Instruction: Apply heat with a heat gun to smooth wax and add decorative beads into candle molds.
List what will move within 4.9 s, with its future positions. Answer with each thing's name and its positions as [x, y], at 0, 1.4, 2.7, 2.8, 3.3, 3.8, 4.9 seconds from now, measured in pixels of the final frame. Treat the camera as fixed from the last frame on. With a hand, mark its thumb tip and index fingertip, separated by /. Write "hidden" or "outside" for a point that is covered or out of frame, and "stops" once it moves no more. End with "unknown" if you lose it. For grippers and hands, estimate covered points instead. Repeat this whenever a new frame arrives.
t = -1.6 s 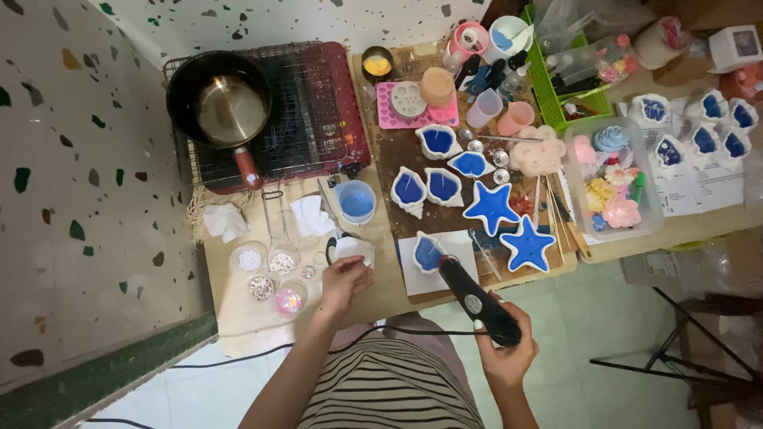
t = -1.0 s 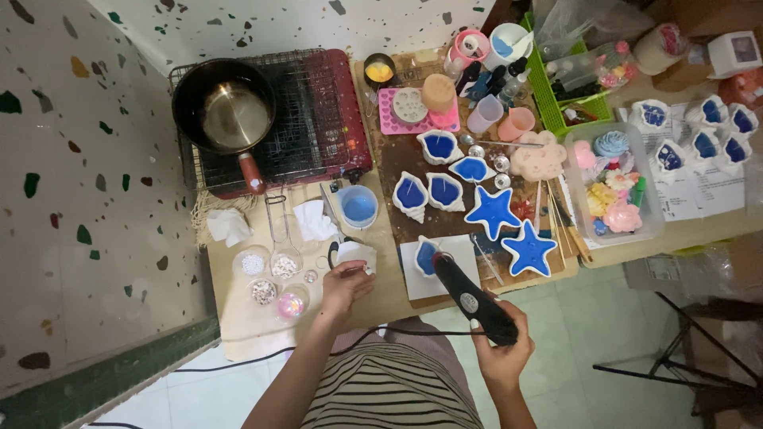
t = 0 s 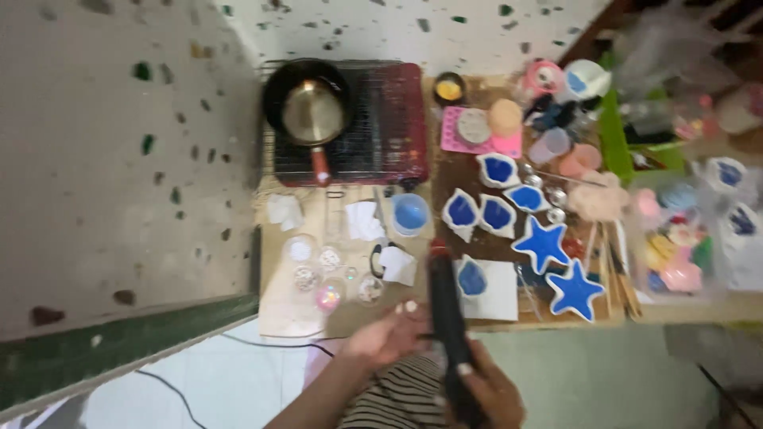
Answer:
black heat gun with red nozzle: [449, 328] [276, 266] stops
left hand: [405, 305]/[443, 306] [293, 265]/[290, 259] [347, 297]/[356, 296] [340, 300]/[349, 297] [331, 306]/[333, 304] [376, 297]/[373, 289] [353, 291]/[351, 286]
right hand: [466, 378]/[469, 346] [423, 324]/[425, 300] [483, 297]/[484, 286] [482, 297]/[484, 285] [485, 302]/[484, 289] [496, 318]/[498, 301] [475, 333]/[475, 317]

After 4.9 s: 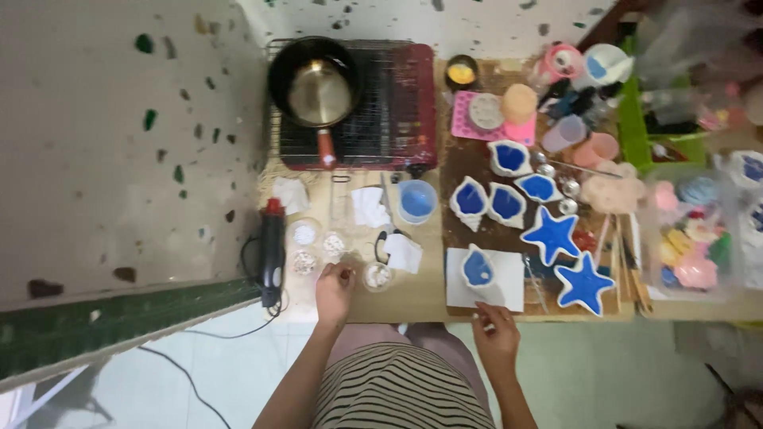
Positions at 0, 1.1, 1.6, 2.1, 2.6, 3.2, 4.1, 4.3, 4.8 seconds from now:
left hand: [353, 275]/[352, 270] [326, 247]/[325, 248] [324, 254]/[327, 250] [311, 270]/[309, 261] [431, 297]/[431, 292] [426, 290]/[429, 285] [483, 253]/[484, 244] [492, 257]/[491, 250] [485, 251]/[485, 248]
right hand: [476, 319]/[476, 303] [488, 321]/[490, 309] [487, 316]/[488, 304] [456, 309]/[457, 295] [439, 305]/[442, 294] [469, 277]/[485, 268] [502, 278]/[502, 274] [502, 272]/[502, 266] [483, 266]/[485, 259]

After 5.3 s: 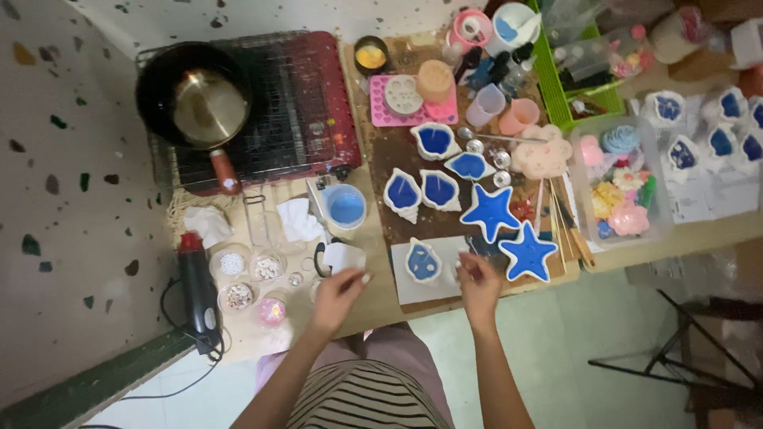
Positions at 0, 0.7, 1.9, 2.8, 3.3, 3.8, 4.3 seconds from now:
left hand: [363, 280]/[366, 275] [272, 346]/[246, 342] [273, 347]/[246, 327] [268, 352]/[244, 334] [269, 349]/[247, 335] [339, 322]/[340, 312] [298, 328]/[297, 318]
right hand: [461, 269]/[462, 256] [336, 303]/[333, 296] [321, 296]/[320, 295] [318, 287]/[319, 283] [321, 294]/[320, 290] [433, 279]/[434, 269] [424, 278]/[428, 267]

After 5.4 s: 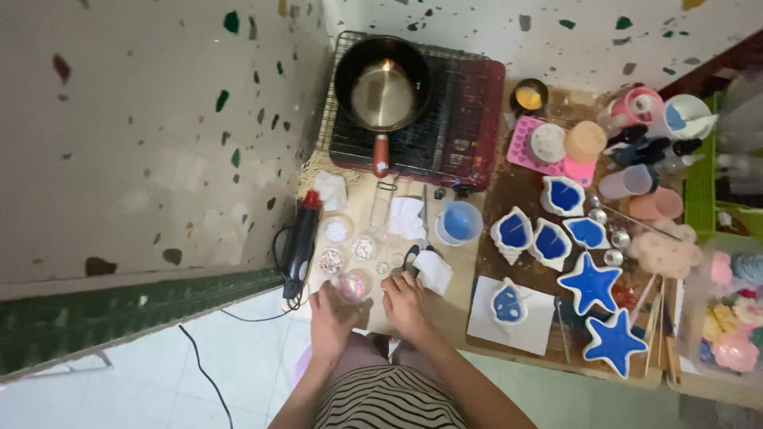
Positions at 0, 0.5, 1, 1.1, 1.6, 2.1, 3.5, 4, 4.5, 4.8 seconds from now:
small clear jar of pink sequins: [353, 286] [368, 296] [436, 333] [446, 336] [473, 318] [426, 314] [409, 316] stops
left hand: [358, 308]/[328, 282] [373, 315]/[358, 285] [435, 347]/[446, 317] [447, 352]/[459, 318] [470, 338]/[478, 303] [427, 337]/[420, 297] [410, 334]/[402, 297] stops
right hand: [387, 296]/[384, 288] [382, 304]/[381, 299] [438, 331]/[441, 316] [452, 334]/[454, 321] [516, 319]/[521, 312] [515, 306]/[515, 299] [526, 312]/[526, 303] [524, 309]/[523, 300] [522, 304]/[518, 295] [527, 303]/[525, 294]

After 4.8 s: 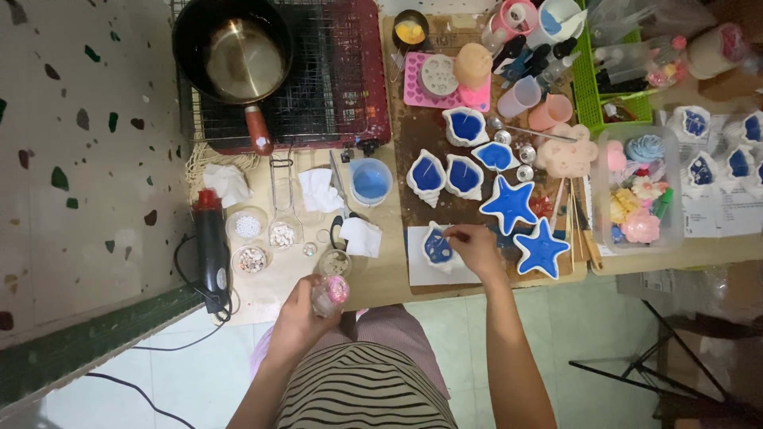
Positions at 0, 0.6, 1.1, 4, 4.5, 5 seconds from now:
small clear jar of pink sequins: [333, 292] [381, 294] [372, 303] [276, 291] [285, 290] [285, 290]
left hand: [337, 308]/[319, 278] [385, 316]/[373, 279] [374, 319]/[368, 282] [276, 308]/[263, 292] [439, 244]/[444, 232] [430, 241]/[445, 234]
right hand: [450, 241]/[446, 234] [430, 284]/[422, 278] [380, 313]/[376, 296] [583, 252]/[585, 255] [492, 275]/[498, 261] [460, 260]/[461, 251]

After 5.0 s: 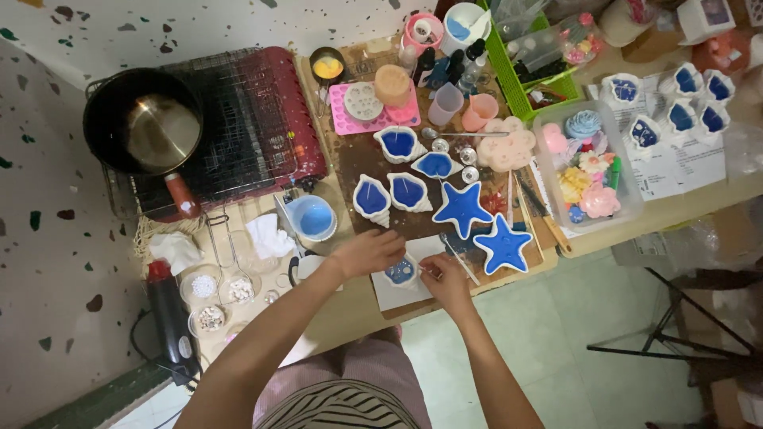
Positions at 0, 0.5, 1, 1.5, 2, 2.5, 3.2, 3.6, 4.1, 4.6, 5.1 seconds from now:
left hand: [386, 261]/[400, 251] [385, 254]/[394, 249] [383, 264]/[383, 257] [387, 277]/[382, 273] [383, 263]/[386, 255] [381, 262]/[383, 255] [378, 264]/[381, 257] [383, 269]/[381, 261] stops
right hand: [423, 273]/[422, 264] [425, 278]/[422, 270] [420, 283]/[423, 276] [425, 280]/[423, 275] [425, 278]/[423, 274] [423, 279]/[421, 274] [422, 280]/[421, 276] stops

